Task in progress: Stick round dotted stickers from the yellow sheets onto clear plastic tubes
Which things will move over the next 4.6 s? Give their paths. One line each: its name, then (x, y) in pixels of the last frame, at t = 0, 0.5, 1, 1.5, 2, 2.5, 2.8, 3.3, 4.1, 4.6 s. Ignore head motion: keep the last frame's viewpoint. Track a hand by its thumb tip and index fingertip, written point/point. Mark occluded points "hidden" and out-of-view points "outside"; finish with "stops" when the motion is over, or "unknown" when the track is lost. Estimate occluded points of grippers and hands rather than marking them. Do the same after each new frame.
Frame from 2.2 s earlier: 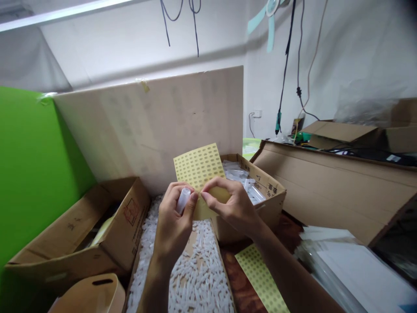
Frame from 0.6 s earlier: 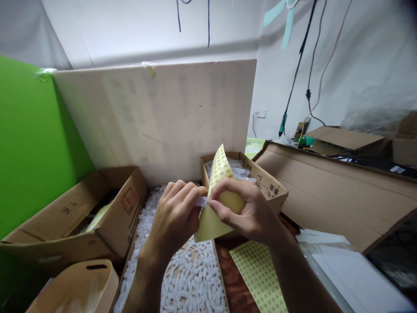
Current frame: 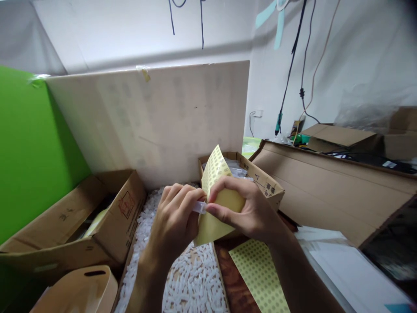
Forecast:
yellow sticker sheet: (217, 184) (207, 185) (204, 192) (220, 191) (213, 181) (212, 150) (188, 162) (198, 173) (204, 170) (205, 171)
clear plastic tube: (199, 207) (167, 211) hidden hidden hidden hidden hidden hidden hidden hidden
clear plastic tube: hidden hidden hidden hidden hidden (162, 179) (157, 183) (162, 198) (164, 198) (171, 188)
left hand: (199, 200)/(206, 203) (175, 202)/(177, 216) unknown
right hand: (204, 209)/(211, 207) (210, 191)/(214, 197) (204, 198)/(207, 201) (222, 189)/(222, 195) (216, 188)/(216, 188) (213, 157)/(209, 155) (194, 171)/(194, 164) (200, 182)/(193, 166) (198, 182)/(197, 171) (197, 182)/(199, 171)

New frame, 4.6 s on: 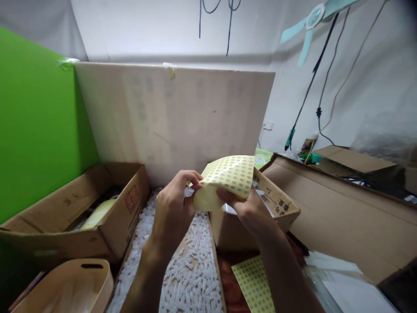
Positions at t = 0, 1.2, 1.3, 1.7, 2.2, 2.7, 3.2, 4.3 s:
yellow sticker sheet: (225, 178) (228, 175) (227, 176) (224, 176) (218, 178) (217, 172) (209, 185) (205, 181)
clear plastic tube: (188, 191) (192, 195) (192, 194) (190, 195) (186, 195) (191, 199) (175, 193) (179, 194)
left hand: (194, 187)/(198, 188) (196, 187)/(203, 189) (196, 187)/(203, 188) (197, 186)/(203, 187) (198, 187)/(198, 190) (207, 190)/(206, 194) (156, 166)/(167, 179) (163, 169)/(167, 185)
right hand: (216, 188)/(216, 177) (219, 191)/(212, 178) (220, 191)/(212, 179) (218, 194)/(209, 181) (220, 188)/(230, 161) (211, 196)/(209, 195) (206, 202)/(204, 203) (203, 200)/(196, 205)

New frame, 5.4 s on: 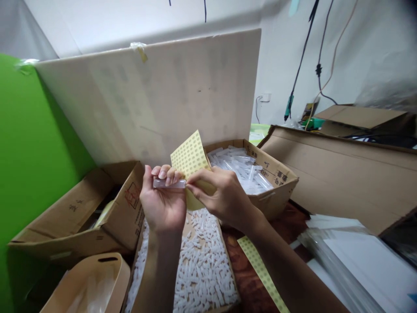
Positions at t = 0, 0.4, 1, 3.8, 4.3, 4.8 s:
yellow sticker sheet: (192, 165) (198, 168) (203, 167) (220, 178) (229, 174) (229, 166)
clear plastic tube: (169, 183) (173, 184) (180, 187) hidden hidden hidden
left hand: (146, 168)/(153, 178) (152, 166)/(156, 177) (163, 167)/(164, 179) unknown
right hand: (189, 186)/(188, 188) (192, 187)/(194, 186) (192, 193)/(198, 183) (219, 185)/(217, 192) (224, 181)/(224, 185) (230, 170)/(225, 170)

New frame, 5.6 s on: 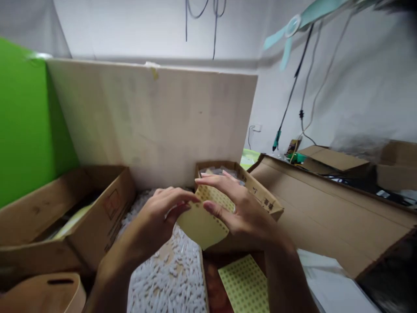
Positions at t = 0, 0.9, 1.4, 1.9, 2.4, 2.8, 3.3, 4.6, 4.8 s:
yellow sticker sheet: (205, 217) (189, 218) (193, 227) (197, 230) (201, 230) (201, 233) (200, 239) (194, 232) (194, 229)
left hand: (186, 205)/(197, 206) (188, 199)/(193, 194) (183, 196)/(188, 199) (187, 198)/(190, 202) (190, 199)/(192, 202) (190, 200)/(191, 200) (188, 202)/(189, 206) (192, 194)/(192, 199) (190, 192)/(190, 194)
right hand: (203, 205)/(195, 187) (195, 195)/(188, 200) (195, 197)/(190, 204) (196, 197)/(194, 207) (199, 197)/(197, 207) (199, 199)/(195, 207) (197, 203)/(193, 212) (195, 198)/(196, 203) (197, 198)/(198, 202)

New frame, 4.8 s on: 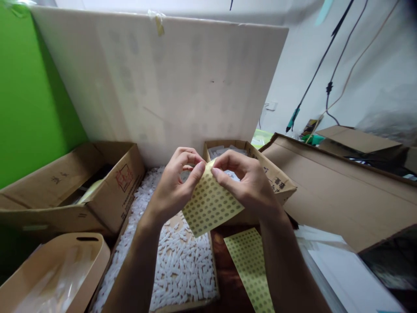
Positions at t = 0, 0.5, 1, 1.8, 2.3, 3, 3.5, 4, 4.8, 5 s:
yellow sticker sheet: (210, 200) (232, 182) (223, 186) (198, 212) (201, 212) (199, 202) (200, 191) (201, 191) (202, 192) (204, 193)
left hand: (205, 164)/(205, 167) (185, 205)/(181, 205) (198, 201)/(193, 198) (187, 158)/(187, 155) (191, 158)/(190, 156) (188, 157)/(188, 154) (190, 157)/(187, 155) (193, 159)/(188, 157) stops
right hand: (213, 170)/(213, 175) (239, 157)/(243, 161) (230, 162)/(233, 165) (202, 177)/(202, 182) (206, 175)/(205, 180) (204, 173)/(202, 179) (210, 173)/(205, 179) stops

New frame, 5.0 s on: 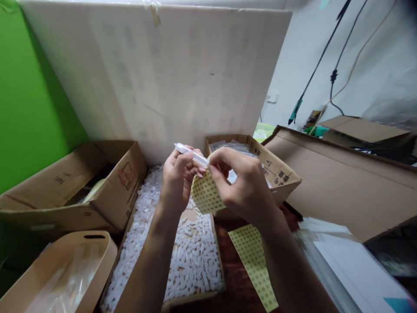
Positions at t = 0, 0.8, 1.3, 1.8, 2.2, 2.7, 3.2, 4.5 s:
yellow sticker sheet: (208, 189) (214, 203) (213, 196) (216, 188) (216, 200) (219, 187) (249, 181) (200, 164)
clear plastic tube: (192, 156) (194, 156) (197, 157) (207, 160) (211, 165) (81, 241) hidden hidden
left hand: (197, 155)/(192, 152) (193, 152)/(195, 152) (201, 148)/(202, 155) (198, 145)/(199, 156) (216, 164)/(221, 146) (105, 231)/(88, 188) (91, 259)/(95, 255) (188, 150)/(178, 142)
right hand: (214, 169)/(212, 175) (210, 164)/(215, 170) (213, 168)/(203, 154) (211, 166)/(203, 159) (211, 167)/(202, 168) (217, 166)/(210, 147) (247, 154)/(244, 139) (217, 153)/(219, 127)

